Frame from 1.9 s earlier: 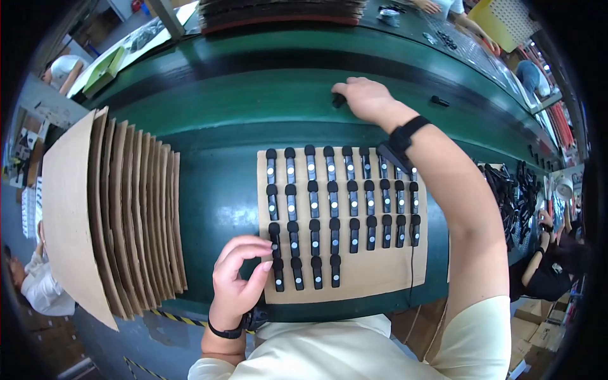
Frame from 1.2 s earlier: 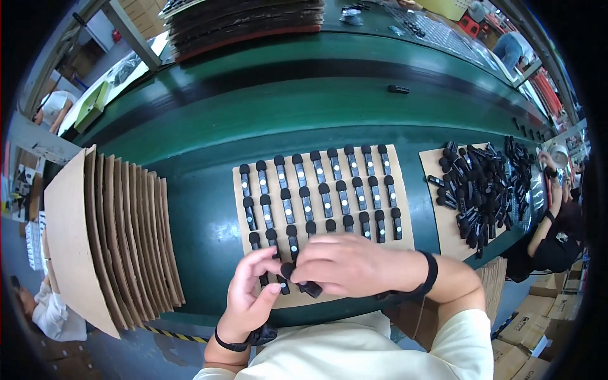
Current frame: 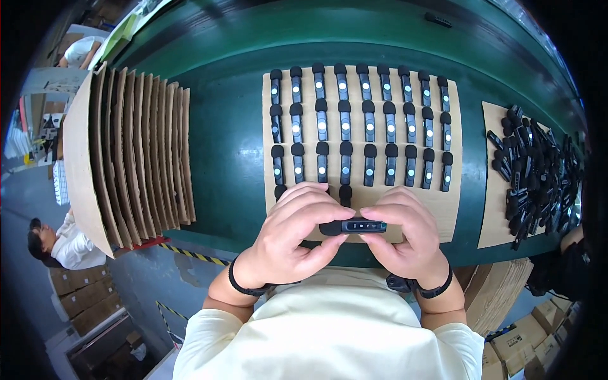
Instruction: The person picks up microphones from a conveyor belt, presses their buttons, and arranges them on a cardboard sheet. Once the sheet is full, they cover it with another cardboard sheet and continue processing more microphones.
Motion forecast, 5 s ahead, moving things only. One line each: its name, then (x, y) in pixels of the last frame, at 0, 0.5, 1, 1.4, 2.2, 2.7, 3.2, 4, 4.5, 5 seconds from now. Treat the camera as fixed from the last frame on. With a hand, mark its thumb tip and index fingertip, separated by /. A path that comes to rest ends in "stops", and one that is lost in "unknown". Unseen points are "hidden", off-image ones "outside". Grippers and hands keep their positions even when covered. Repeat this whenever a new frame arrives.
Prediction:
small black microphone: (352, 227) (348, 225) (346, 220) (349, 225) (367, 208) (364, 205) (368, 201) stops
small black microphone: (438, 20) (438, 20) (438, 20) (438, 20) (438, 20) (438, 20) (438, 20) (325, 8) (355, 42) (376, 222)
left hand: (342, 235)/(349, 213) (345, 239)/(348, 214) (349, 232)/(351, 209) (354, 233)/(352, 213) (308, 211)/(309, 190) (287, 202)/(285, 183) (268, 83)/(271, 67) (314, 11)/(311, 4) (338, 38)/(337, 33) (359, 242)/(361, 212)
right hand: (359, 233)/(363, 210) (359, 232)/(362, 215) (360, 231)/(365, 207) (361, 231)/(366, 210) (379, 231)/(373, 222) (376, 234)/(368, 225) (412, 231)/(406, 222) (451, 240)/(454, 231) (464, 236)/(468, 226) (382, 241)/(399, 208)

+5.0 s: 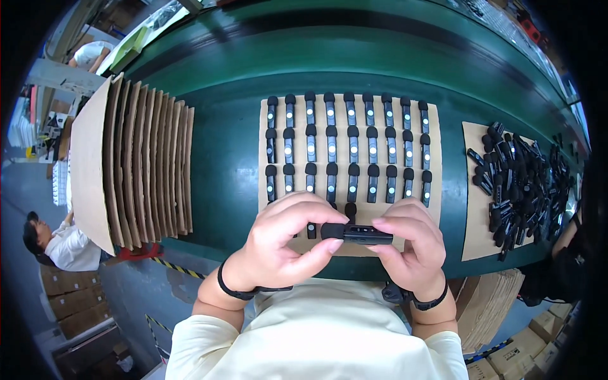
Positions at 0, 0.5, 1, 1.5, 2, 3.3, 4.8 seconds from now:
small black microphone: (356, 234) (355, 244) (351, 237) (344, 238) (343, 238) (372, 231) (372, 217)
small black microphone: (476, 158) (476, 158) (476, 158) (476, 158) (476, 158) (476, 158) (453, 178)
left hand: (339, 248)/(340, 221) (355, 261)/(351, 227) (352, 250)/(350, 225) (342, 246)/(342, 227) (343, 250)/(345, 228) (316, 234)/(317, 218) (324, 236)/(325, 222)
right hand: (361, 249)/(373, 217) (356, 256)/(366, 230) (356, 248)/(365, 228) (352, 250)/(363, 224) (353, 249)/(362, 229) (376, 258)/(372, 253) (448, 190)/(457, 178)

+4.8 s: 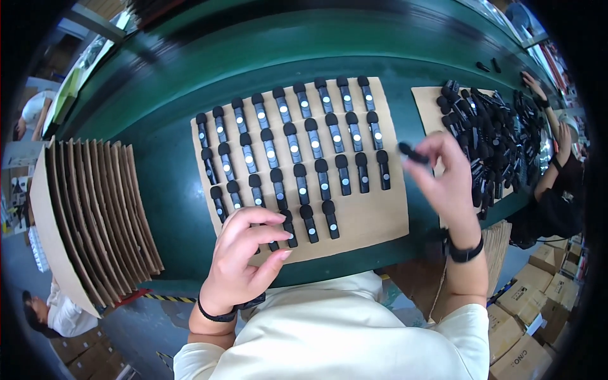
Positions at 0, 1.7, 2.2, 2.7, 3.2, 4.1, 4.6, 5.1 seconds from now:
small black microphone: (414, 154) (301, 256) (314, 253) (351, 242) (357, 224) (352, 213) stops
small black microphone: (447, 151) (447, 151) (447, 151) (447, 151) (447, 151) (448, 150) (431, 166) (336, 245)
left hand: (284, 250)/(281, 236) (309, 259)/(307, 238) (318, 251)/(316, 234) (307, 252)/(306, 234) (292, 251)/(289, 236) unknown
right hand: (411, 166)/(419, 152) (323, 251)/(325, 236) (322, 253)/(325, 239) (353, 249)/(355, 235) (363, 249)/(361, 245) (454, 160)/(457, 149) (434, 176)/(441, 167) (339, 253)/(345, 231)

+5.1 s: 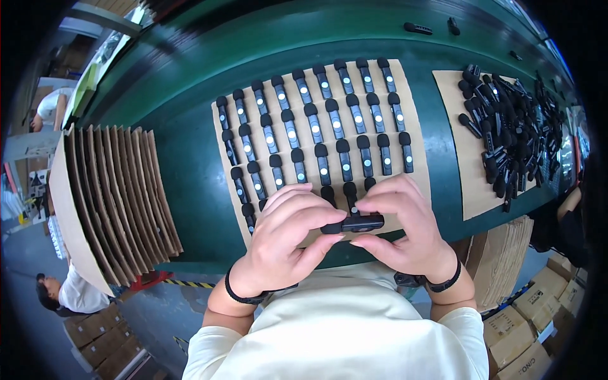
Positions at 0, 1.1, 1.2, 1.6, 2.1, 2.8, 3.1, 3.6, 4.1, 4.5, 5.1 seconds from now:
small black microphone: (352, 224) (338, 235) (339, 235) (341, 233) (387, 213) (391, 194) (380, 191) stops
small black microphone: (418, 28) (418, 28) (418, 28) (418, 28) (418, 28) (418, 28) (418, 28) (418, 28) (295, 35) (282, 36) (350, 200)
small black microphone: (453, 27) (453, 27) (453, 27) (453, 27) (453, 27) (453, 27) (453, 27) (453, 27) (383, 22) (442, 90) (442, 94)
left hand: (341, 239)/(339, 212) (339, 243)/(335, 223) (340, 242)/(336, 221) (342, 244)/(342, 221) (336, 236)/(338, 214) (331, 233)/(331, 213) (323, 233)/(324, 210) (272, 41)/(273, 45) (283, 41)/(279, 34) (275, 41)/(272, 37) (318, 225)/(319, 199)
right hand: (357, 235)/(362, 211) (351, 240)/(357, 220) (352, 239)/(357, 221) (352, 240)/(361, 220) (390, 225)/(394, 213) (401, 220)/(400, 214) (419, 201)/(419, 186) (388, 32)/(377, 16) (390, 32)/(389, 28) (454, 105)/(448, 91) (365, 215)/(361, 184)

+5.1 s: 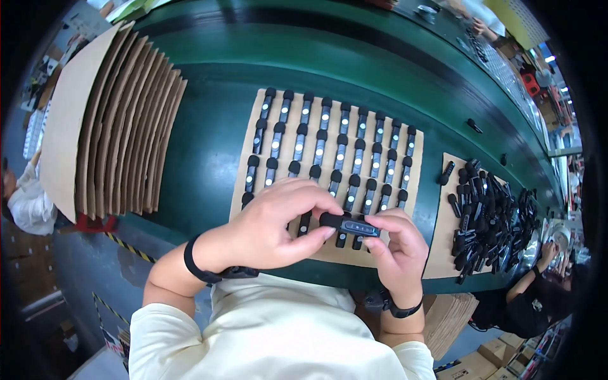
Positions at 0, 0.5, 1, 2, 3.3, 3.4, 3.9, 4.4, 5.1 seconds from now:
small black microphone: (350, 225) (327, 241) (332, 237) (340, 241) (340, 243) (344, 241) (397, 242) (389, 245) (393, 239)
left hand: (325, 234)/(337, 212) (318, 250)/(325, 227) (328, 246)/(335, 225) (331, 267)/(333, 235) (330, 260)/(332, 238) (330, 253)/(333, 236) (311, 238)/(314, 226) (302, 234)/(305, 220) (300, 230)/(299, 220)
right hand: (362, 240)/(371, 214) (337, 253)/(346, 231) (343, 245)/(352, 227) (336, 257)/(336, 231) (337, 255)/(344, 232) (338, 256)/(348, 234) (392, 254)/(401, 242) (382, 266)/(390, 250) (425, 318)/(435, 315)

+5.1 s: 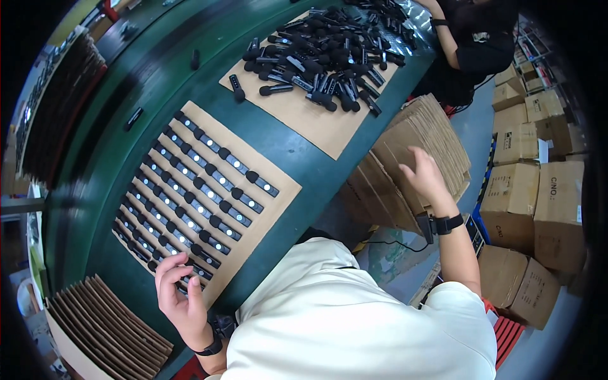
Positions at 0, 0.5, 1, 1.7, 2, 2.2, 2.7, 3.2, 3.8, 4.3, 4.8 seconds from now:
small black microphone: (133, 119) (133, 119) (133, 119) (133, 119) (133, 119) (133, 119) (133, 119) (133, 119) (91, 201) (110, 210) (183, 212)
small black microphone: (195, 60) (195, 60) (195, 60) (195, 60) (195, 60) (195, 60) (195, 60) (195, 60) (140, 135) (113, 169) (154, 222)
brown cardboard sheet: (424, 152) (441, 158) (313, 37) (171, 228) (175, 224) (180, 225) (183, 223) (174, 223) stops
left hand: (195, 276)/(189, 271) (201, 277)/(194, 272) (184, 286)/(174, 275) (157, 276)/(147, 269) (153, 271)/(144, 264) (158, 273)/(149, 267) (156, 274)/(147, 269) (89, 225)/(83, 223) (101, 203)/(94, 198) (95, 237)/(81, 232) (127, 269)/(103, 256)
right hand: (404, 167)/(408, 155) (496, 158)/(497, 150) unknown

